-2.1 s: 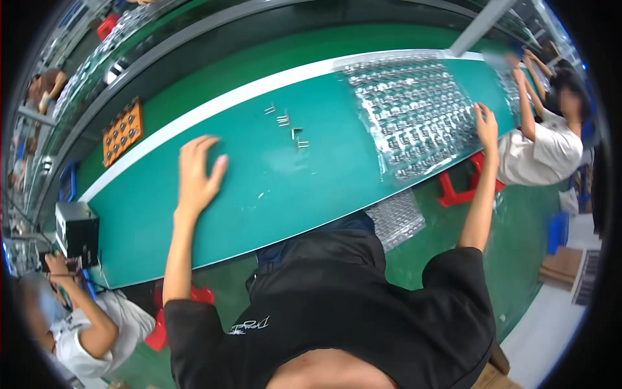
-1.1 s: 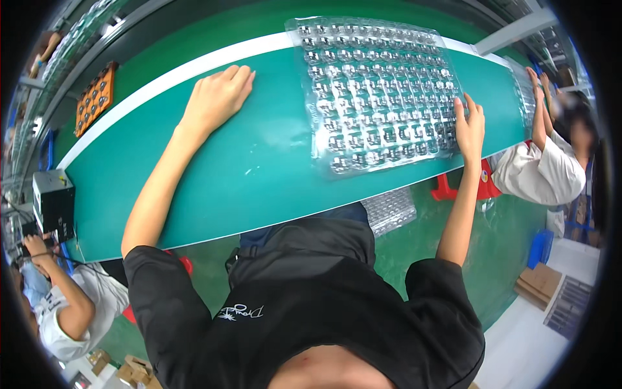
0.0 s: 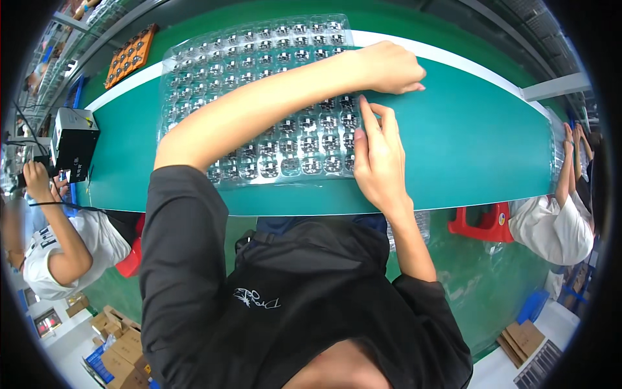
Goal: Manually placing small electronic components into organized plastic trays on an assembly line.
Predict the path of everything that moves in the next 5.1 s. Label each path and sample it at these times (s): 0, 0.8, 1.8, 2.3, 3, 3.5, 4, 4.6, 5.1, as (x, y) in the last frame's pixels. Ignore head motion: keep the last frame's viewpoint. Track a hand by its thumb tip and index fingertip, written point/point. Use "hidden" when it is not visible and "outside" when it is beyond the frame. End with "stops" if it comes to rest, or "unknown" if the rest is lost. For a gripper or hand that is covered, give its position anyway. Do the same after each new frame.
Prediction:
small round metal component: hidden hidden (407, 98) (397, 83) hidden hidden (407, 97) stops
left hand: (421, 88)/(403, 75) (172, 32)/(183, 27) (144, 75)/(153, 74) (140, 79)/(147, 77) (135, 84)/(141, 78) (145, 77)/(152, 74) (153, 79)/(160, 82) stops
right hand: (364, 130)/(366, 100) (405, 95)/(408, 80) (402, 69)/(398, 63) (395, 90)/(396, 85) (373, 84)/(376, 74) (373, 78)/(375, 68) unknown

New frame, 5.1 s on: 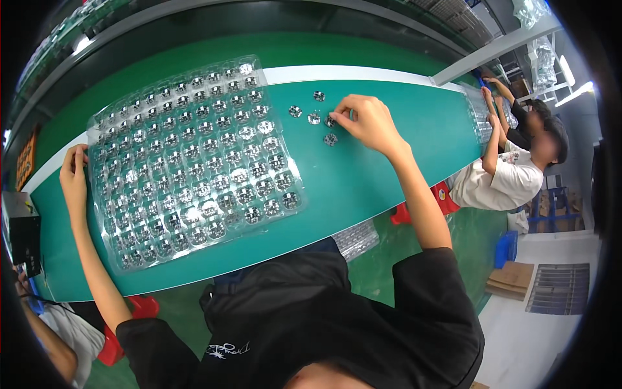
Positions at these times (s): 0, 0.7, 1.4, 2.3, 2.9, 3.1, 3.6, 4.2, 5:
small round metal component: (330, 122) hidden hidden (320, 111) (328, 116) stops
small round metal component: (330, 139) (330, 139) (330, 139) (330, 139) (330, 138) (329, 142) (325, 149) (344, 118) (342, 115)
right hand: (335, 118)/(338, 116) (311, 114)/(311, 111) (315, 113)/(312, 107) (311, 114)/(316, 110) (327, 144)/(336, 137) (328, 150)/(335, 142) (334, 161)/(337, 156) (358, 117)/(356, 113) (341, 97)/(337, 91)

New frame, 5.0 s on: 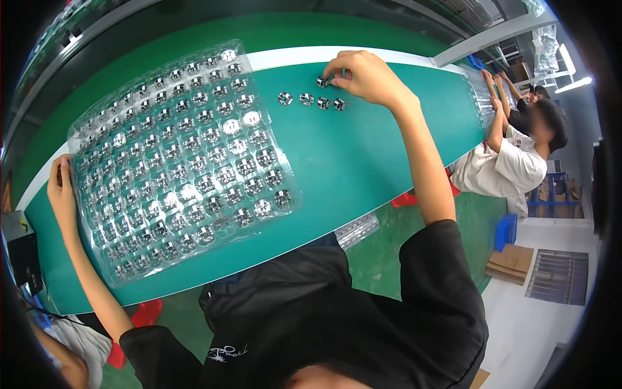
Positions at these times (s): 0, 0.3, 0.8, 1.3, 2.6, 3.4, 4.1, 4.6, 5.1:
small round metal component: (324, 102) (324, 102) (324, 102) (324, 102) (324, 102) (324, 102) (324, 102) (354, 79) (342, 76)
small round metal component: (339, 104) (339, 104) (339, 104) (339, 104) (350, 87) (336, 83) (326, 80) stops
right hand: (337, 81)/(333, 75) (357, 113)/(350, 102) (350, 98)/(343, 88) (326, 82)/(325, 79) (360, 91)/(359, 85) (324, 84)/(322, 79) (343, 108)/(333, 100) (367, 77)/(365, 74) (358, 77)/(355, 69)

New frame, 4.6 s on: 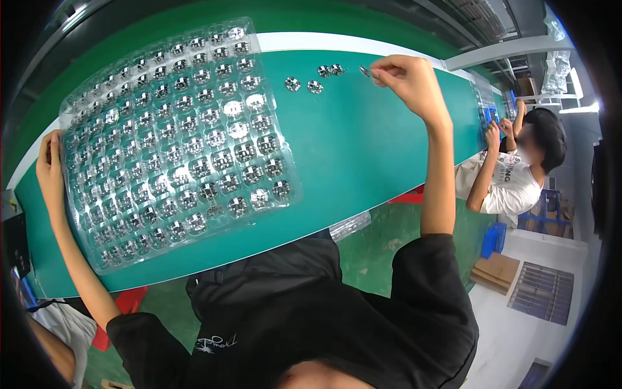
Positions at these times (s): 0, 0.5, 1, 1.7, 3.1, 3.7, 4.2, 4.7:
small round metal component: (366, 72) (353, 67) (350, 69) hidden hidden hidden hidden hidden
right hand: (380, 72)/(378, 69) (370, 70)/(367, 62) (361, 71)/(357, 67) (325, 93)/(323, 81) (313, 82)/(307, 76) (304, 80)/(302, 72) (306, 82)/(301, 73) (305, 83)/(307, 77)

